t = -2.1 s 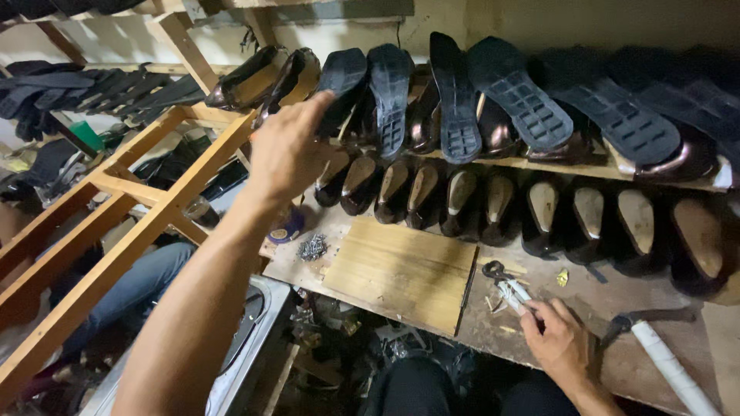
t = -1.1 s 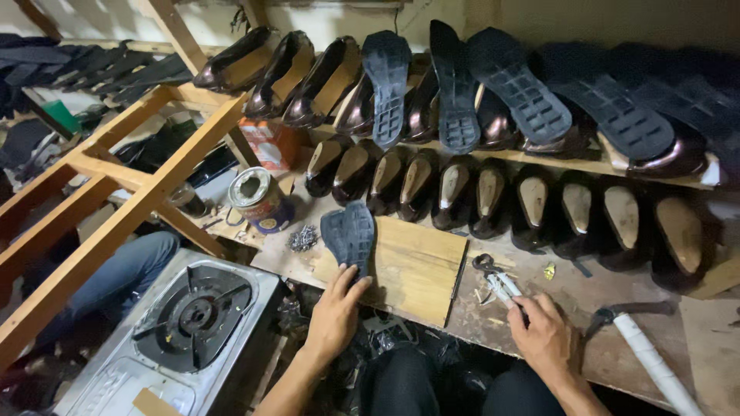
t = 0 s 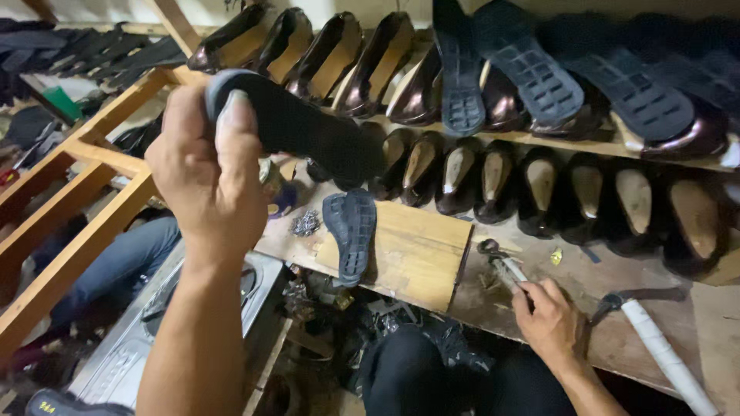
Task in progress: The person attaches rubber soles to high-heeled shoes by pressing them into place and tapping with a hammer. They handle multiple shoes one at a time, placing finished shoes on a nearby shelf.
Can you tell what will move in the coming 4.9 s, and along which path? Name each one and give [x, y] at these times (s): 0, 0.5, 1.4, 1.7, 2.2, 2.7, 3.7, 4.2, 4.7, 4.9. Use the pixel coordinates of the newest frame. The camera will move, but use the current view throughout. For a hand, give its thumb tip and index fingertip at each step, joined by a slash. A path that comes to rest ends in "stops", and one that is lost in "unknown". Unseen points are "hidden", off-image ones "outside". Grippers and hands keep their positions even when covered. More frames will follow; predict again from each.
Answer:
black rubber sole: [295, 125] [331, 213] [366, 233] stops
black rubber sole: [459, 69] [459, 69] [459, 69] [459, 69] [459, 69] [459, 62] [336, 236] [341, 249] stops
black rubber sole: [527, 64] [527, 64] [527, 64] [527, 64] [527, 64] [527, 64] [527, 64] [527, 64] [602, 48] [622, 68]
left hand: [250, 107]/[255, 103] [325, 270]/[331, 251] [441, 234]/[435, 226] [442, 241]/[437, 227] [447, 250]/[444, 236] [440, 386]/[444, 371] [437, 378]/[437, 367] [439, 380]/[448, 366] [451, 382]/[458, 366] [452, 378]/[462, 367]
right hand: [515, 290]/[520, 285] [515, 290]/[519, 282] outside outside [301, 345]/[299, 334] [467, 100]/[465, 73] [344, 281]/[327, 258] [460, 144]/[470, 112] [625, 81]/[606, 54] [626, 116]/[629, 62]

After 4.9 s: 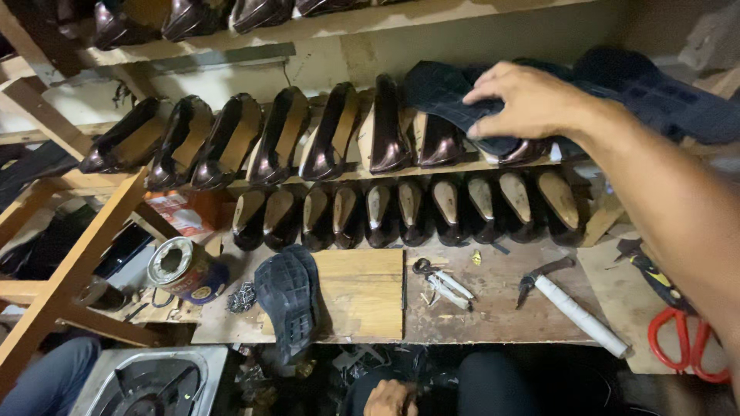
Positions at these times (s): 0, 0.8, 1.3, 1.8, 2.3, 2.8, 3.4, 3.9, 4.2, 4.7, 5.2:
black rubber sole: [457, 102] [511, 96] [568, 98] [608, 102] [613, 105] [610, 106] [621, 102] [481, 286] [349, 257] [347, 282] [360, 288]
bunch of black rubber soles: [636, 95] [541, 103] [581, 108] [615, 113] [617, 115] [614, 118] [624, 115] [485, 302] [349, 269] [344, 291] [357, 295]
left hand: [420, 386]/[425, 372] [431, 367]/[431, 361] [432, 374]/[429, 369] [432, 378]/[428, 373] [425, 396]/[427, 382] [426, 400]/[424, 380] [419, 399]/[421, 384] [417, 401]/[418, 384] [414, 398]/[414, 383] [411, 401]/[413, 382] [418, 402]/[419, 386]
right hand: [469, 134]/[459, 98] [556, 153]/[535, 91] [615, 163]/[598, 88] [663, 161]/[656, 88] [680, 156]/[662, 92] [651, 170]/[655, 96] [658, 151]/[680, 82] [543, 311]/[503, 235] [385, 292]/[380, 240] [367, 314]/[365, 285] [454, 246]/[457, 222]

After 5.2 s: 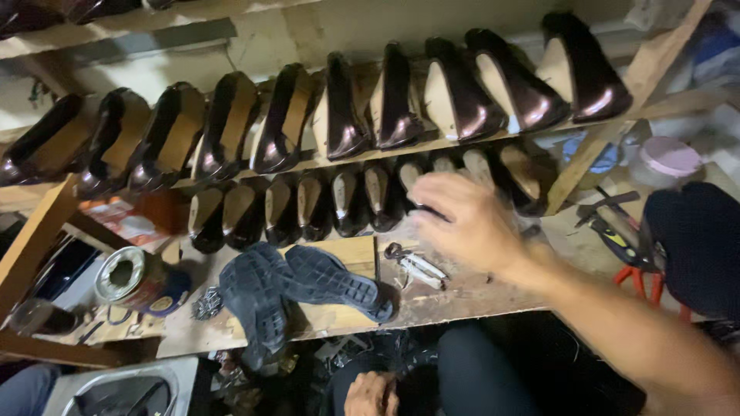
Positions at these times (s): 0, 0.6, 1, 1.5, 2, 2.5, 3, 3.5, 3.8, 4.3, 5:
glossy dark brown shoe on a last: [395, 99] [395, 99] [395, 99] [395, 99] [395, 99] [395, 99] [395, 99] [393, 94] [407, 76] [450, 250] [369, 337]
glossy dark brown shoe on a last: [462, 92] [462, 92] [450, 88] [446, 87] [444, 82] [459, 80] [463, 81] [464, 108] stops
left hand: [400, 381]/[399, 366] [405, 378]/[404, 360] [396, 381]/[396, 364] [395, 384]/[394, 368] [393, 383]/[393, 368] [391, 382]/[390, 367] [393, 382]/[394, 366] [398, 376]/[398, 360] [396, 374]/[397, 358] [404, 362]/[395, 342] [335, 344]/[329, 316]
right hand: [419, 223]/[420, 199] [542, 103]/[550, 75] [447, 101]/[459, 59] [446, 93]/[453, 58] [433, 132]/[420, 97] [433, 127]/[417, 94] [440, 121]/[437, 105] [385, 117]/[403, 71] [400, 68]/[414, 52] [495, 290]/[488, 235] [470, 360]/[441, 327]

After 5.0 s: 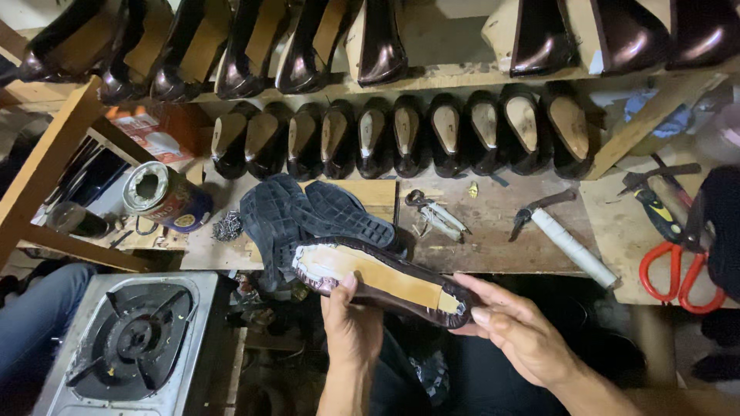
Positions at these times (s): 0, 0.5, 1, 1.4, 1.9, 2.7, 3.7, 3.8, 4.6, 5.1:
black rubber sole: [348, 215] [348, 215] [335, 209] [383, 185] [493, 369] [473, 390] outside outside outside outside
glossy dark brown shoe on a last: [382, 281] [378, 308] [436, 350] [443, 367] [458, 375] [464, 400] [447, 412] [446, 413] outside outside
left hand: [348, 282]/[344, 255] [348, 309]/[344, 280] [433, 357]/[414, 316] [427, 361]/[416, 327] [398, 339]/[430, 324] [407, 347]/[435, 328] [410, 383]/[414, 372] [410, 384]/[415, 374] outside/[415, 394] outside/[417, 406]
right hand: [483, 316]/[457, 281] [470, 331]/[449, 308] [340, 226]/[347, 202] [409, 186]/[388, 183] [517, 380]/[503, 367] [487, 396]/[482, 392] outside outside outside outside

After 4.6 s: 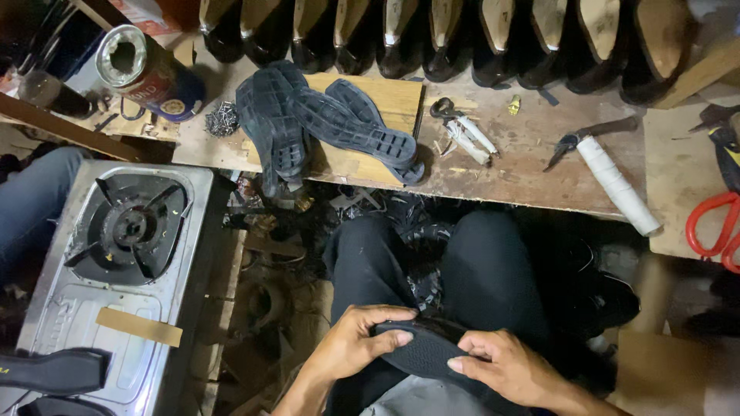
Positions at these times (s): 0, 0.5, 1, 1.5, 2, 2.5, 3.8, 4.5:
black rubber sole: [430, 351] [428, 359] [458, 320] [438, 319] [442, 313] [443, 319] [433, 348] [418, 346]
glossy dark brown shoe on a last: [432, 339] [430, 343] [445, 303] [437, 305] [441, 301] [443, 311] [431, 336] [416, 336]
left hand: [406, 340]/[412, 317] [415, 344]/[413, 329] [430, 345]/[417, 309] [427, 291]/[422, 263] [436, 273]/[420, 262] [439, 280]/[439, 245] [425, 341]/[418, 321] [421, 347]/[413, 324]
right hand: [454, 365]/[461, 365] [454, 371]/[459, 365] [480, 294]/[479, 270] [450, 293]/[453, 273] [450, 290]/[458, 273] [453, 291]/[457, 272] [434, 346]/[446, 335] [424, 353]/[439, 341]

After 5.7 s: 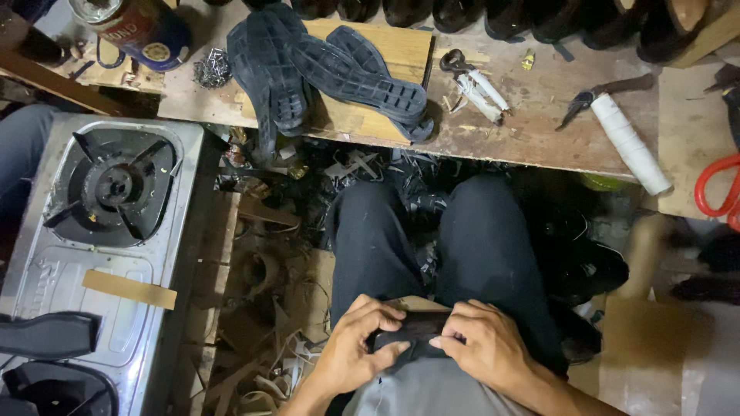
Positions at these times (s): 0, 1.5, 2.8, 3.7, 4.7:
black rubber sole: [414, 348] [461, 358] [450, 368] [432, 251] [466, 264]
glossy dark brown shoe on a last: [416, 325] [461, 336] [446, 353] [436, 234] [465, 247]
left hand: [403, 349]/[393, 328] [442, 368]/[459, 312] [437, 377]/[464, 320] [395, 261]/[398, 219] [444, 276]/[456, 245]
right hand: [433, 345]/[449, 340] [482, 357]/[491, 345] [465, 366]/[470, 345] [462, 256]/[458, 219] [462, 271]/[473, 245]

